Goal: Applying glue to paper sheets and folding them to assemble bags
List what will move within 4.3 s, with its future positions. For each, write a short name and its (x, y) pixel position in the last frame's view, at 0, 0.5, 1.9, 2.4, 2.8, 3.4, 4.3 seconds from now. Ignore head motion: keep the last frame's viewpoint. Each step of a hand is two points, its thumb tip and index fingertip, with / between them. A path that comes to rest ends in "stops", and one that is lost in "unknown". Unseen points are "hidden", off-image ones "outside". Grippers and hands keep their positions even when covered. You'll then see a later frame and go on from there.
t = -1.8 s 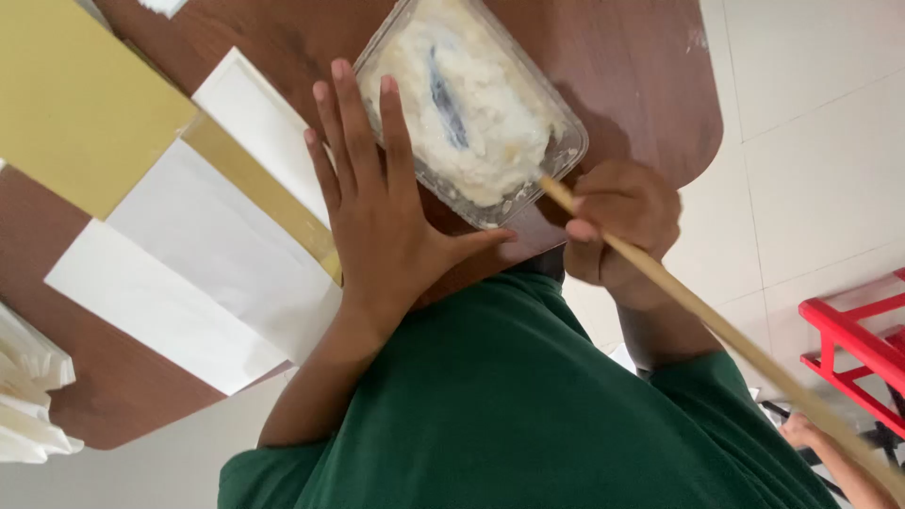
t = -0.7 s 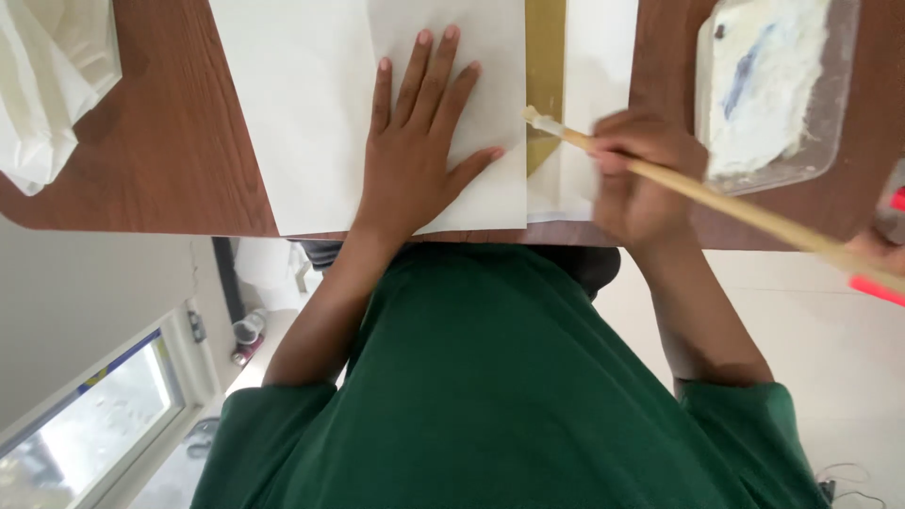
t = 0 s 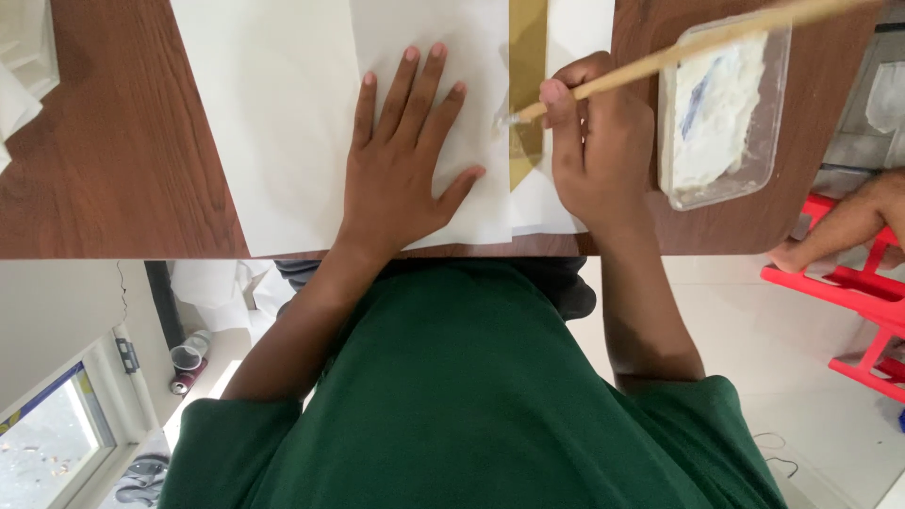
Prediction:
long wooden glue brush: (665, 59) (659, 108) (660, 143) (587, 150) (632, 189) (668, 104) (645, 272)
left hand: (482, 162)/(464, 85) (478, 158)/(459, 74) (490, 160)/(462, 73) (496, 167)/(452, 70) (498, 171)/(456, 70) stops
right hand: (552, 83)/(558, 97) (543, 133)/(559, 157) (559, 136)/(582, 173) (527, 58)/(525, 67) (603, 167)/(595, 176) (604, 61)/(591, 98) (538, 203)/(541, 200)

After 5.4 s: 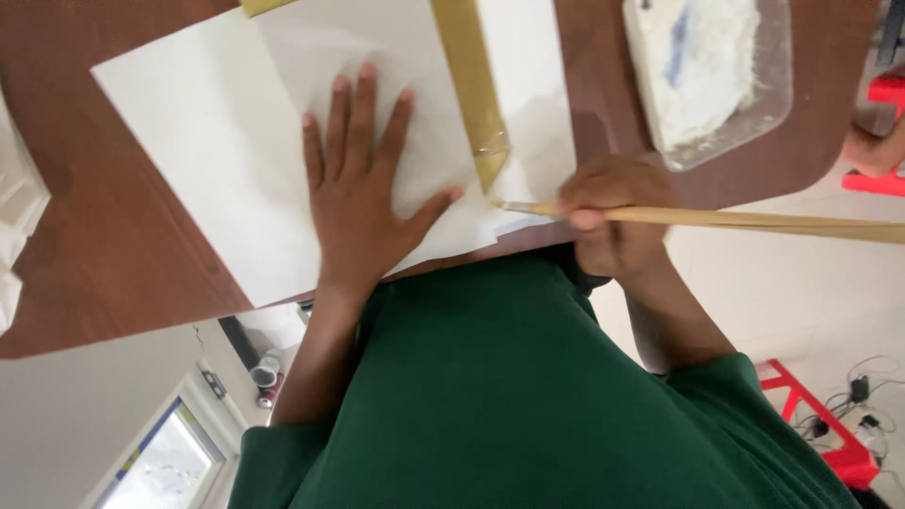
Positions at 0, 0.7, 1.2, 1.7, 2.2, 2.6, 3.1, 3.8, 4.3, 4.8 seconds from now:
long wooden glue brush: (686, 218) (867, 151) (879, 220) (892, 209) outside (876, 138) (699, 217) (636, 265) (639, 284) (646, 263)
left hand: (464, 181)/(407, 93) (675, 175)/(650, 39) (723, 169)/outside (726, 158)/outside (721, 164)/outside (654, 176)/(658, 9) (452, 173)/(392, 92) stops
right hand: (582, 213)/(565, 204) (792, 109)/(768, 103) (819, 171)/(778, 174) (805, 145)/(774, 145) (825, 147)/(862, 128) (897, 130)/(836, 138) (637, 219)/(612, 200) (534, 226)/(538, 210) (551, 256)/(547, 230) (574, 255)/(573, 249)

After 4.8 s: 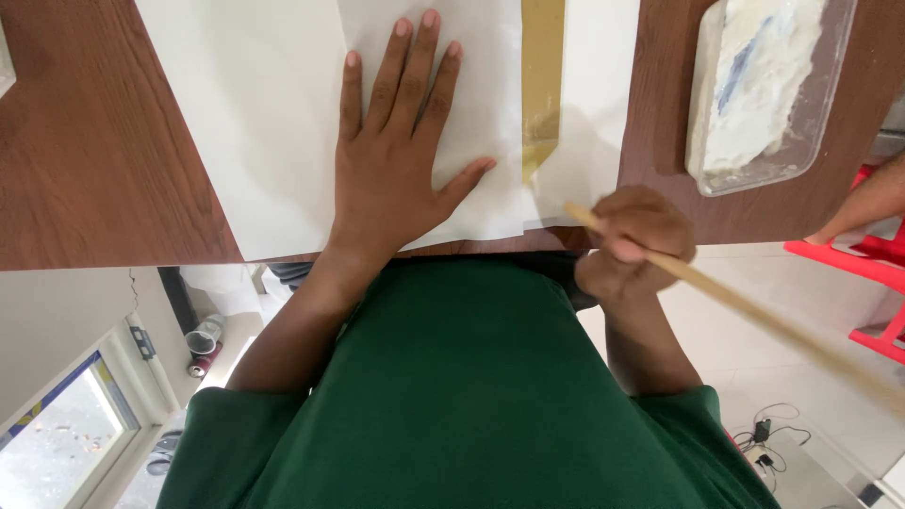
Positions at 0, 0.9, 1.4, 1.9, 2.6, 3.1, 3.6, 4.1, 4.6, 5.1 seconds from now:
long wooden glue brush: (693, 279) (683, 246) (685, 228) (674, 288) (714, 268) (669, 296) (661, 307) (667, 257) (864, 219) (872, 219)
left hand: (499, 146)/(456, 45) (505, 149)/(458, 46) (500, 144)/(459, 44) (501, 151)/(456, 51) (462, 132)/(456, 51) (461, 132)/(482, 61) (479, 135)/(478, 60) (476, 136)/(477, 57) (506, 142)/(484, 97) (700, 175)/(716, 48)
right hand: (629, 258)/(606, 254) (590, 241)/(580, 245) (578, 226)/(567, 236) (560, 238)/(571, 248) (648, 233)/(629, 210) (593, 245)/(578, 233) (588, 257)/(581, 255) (589, 223)/(591, 239) (864, 205)/(816, 193) (848, 125)/(806, 122)

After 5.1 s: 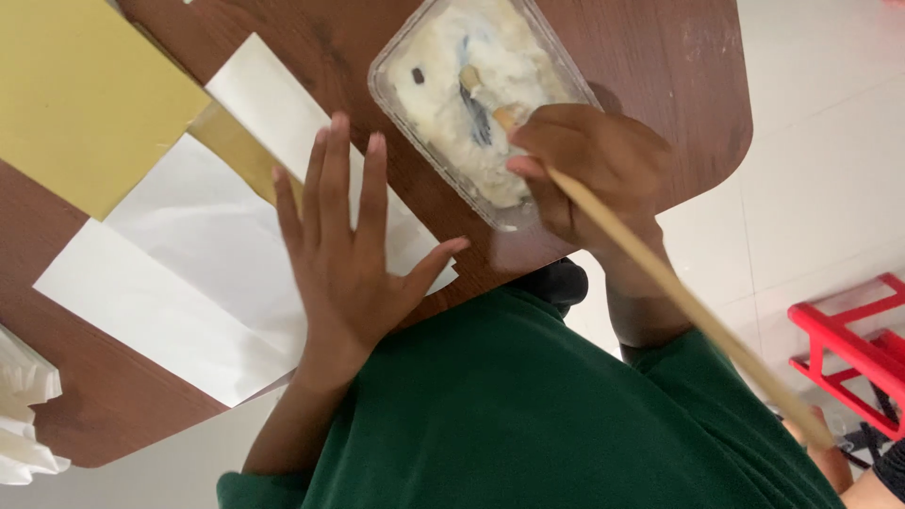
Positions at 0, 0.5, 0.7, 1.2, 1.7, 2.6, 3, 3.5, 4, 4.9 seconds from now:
long wooden glue brush: (622, 238) (658, 182) (680, 145) (512, 293) (498, 399) (493, 344) (497, 337) (471, 237) (459, 99) (521, 68)
folded white paper bag sheet: (233, 240) (233, 240) (233, 240) (233, 240) (233, 240) (233, 240) (233, 240) (233, 240) (233, 240) (270, 253)
left hand: (467, 237)/(379, 145) (514, 225)/(419, 110) (503, 244)/(417, 122) (307, 293)/(231, 253) (315, 288)/(232, 252) (314, 287)/(227, 249) (307, 351)/(268, 329) (365, 218)/(354, 246) (405, 40)/(413, 78) (270, 286)/(206, 209)
right hand: (520, 167)/(520, 151) (557, 162)/(558, 159) (626, 144)/(598, 152) (442, 334)/(438, 322) (368, 395)/(386, 359) (362, 354)/(384, 334) (362, 356)/(377, 339) (618, 277)/(606, 254) (652, 155)/(651, 155) (366, 277)/(357, 231)

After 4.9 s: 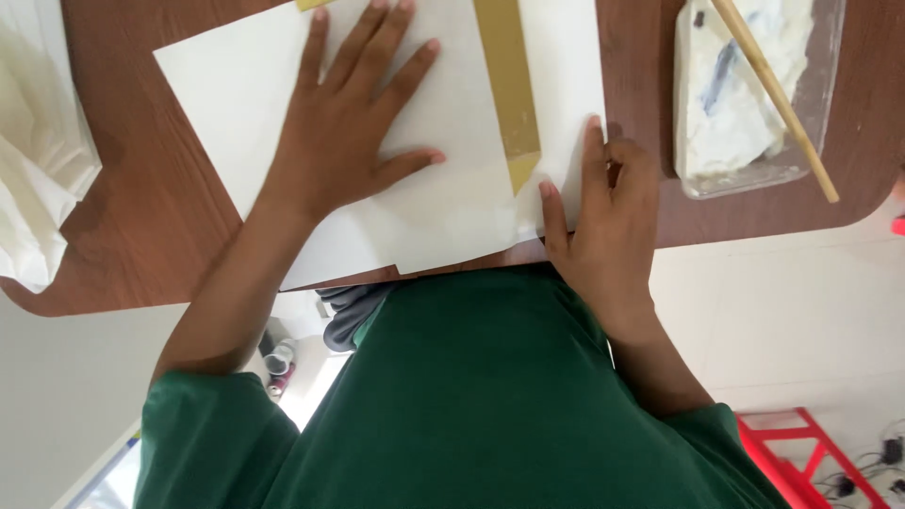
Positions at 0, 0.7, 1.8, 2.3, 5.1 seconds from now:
folded white paper bag sheet: (460, 120) (439, 117) (426, 105) (427, 105) (421, 134)
left hand: (452, 150)/(435, 42) (442, 125)/(419, 24) (424, 35)/(409, 2) (423, 25)/(410, 4) unknown
right hand: (549, 180)/(590, 122) (516, 121)/(549, 91) (486, 98)/(505, 106) (481, 95)/(498, 106) (491, 198)/(498, 193)

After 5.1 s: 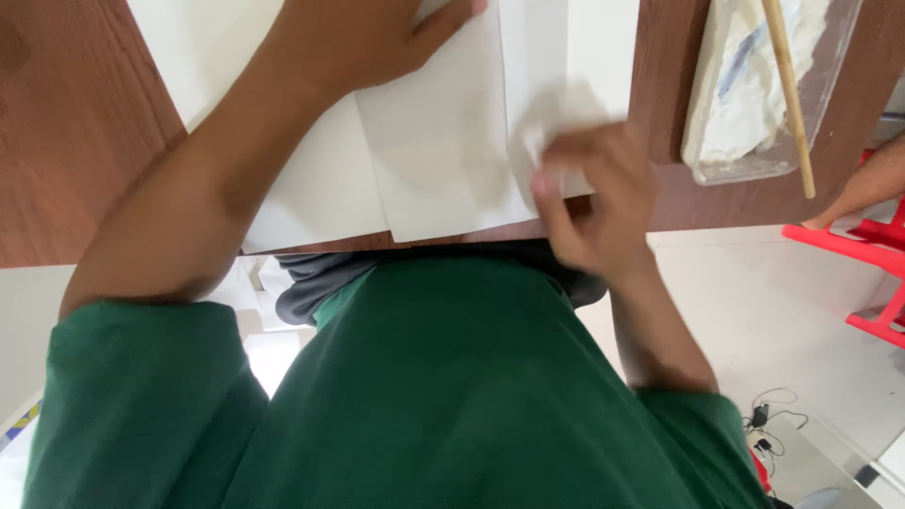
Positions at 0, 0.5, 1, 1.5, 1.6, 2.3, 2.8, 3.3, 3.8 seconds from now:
folded white paper bag sheet: (464, 85) (458, 81) (469, 87) (474, 88) (474, 91) (475, 67) (463, 57) (456, 35) (442, 31)
right hand: (536, 167)/(540, 163) (483, 250)/(500, 158) (552, 176)/(544, 158) (572, 163)/(560, 153) (576, 161)/(563, 150) (546, 138)/(550, 125) (515, 116)/(528, 98) (494, 67)/(502, 56) (439, 29)/(473, 29)

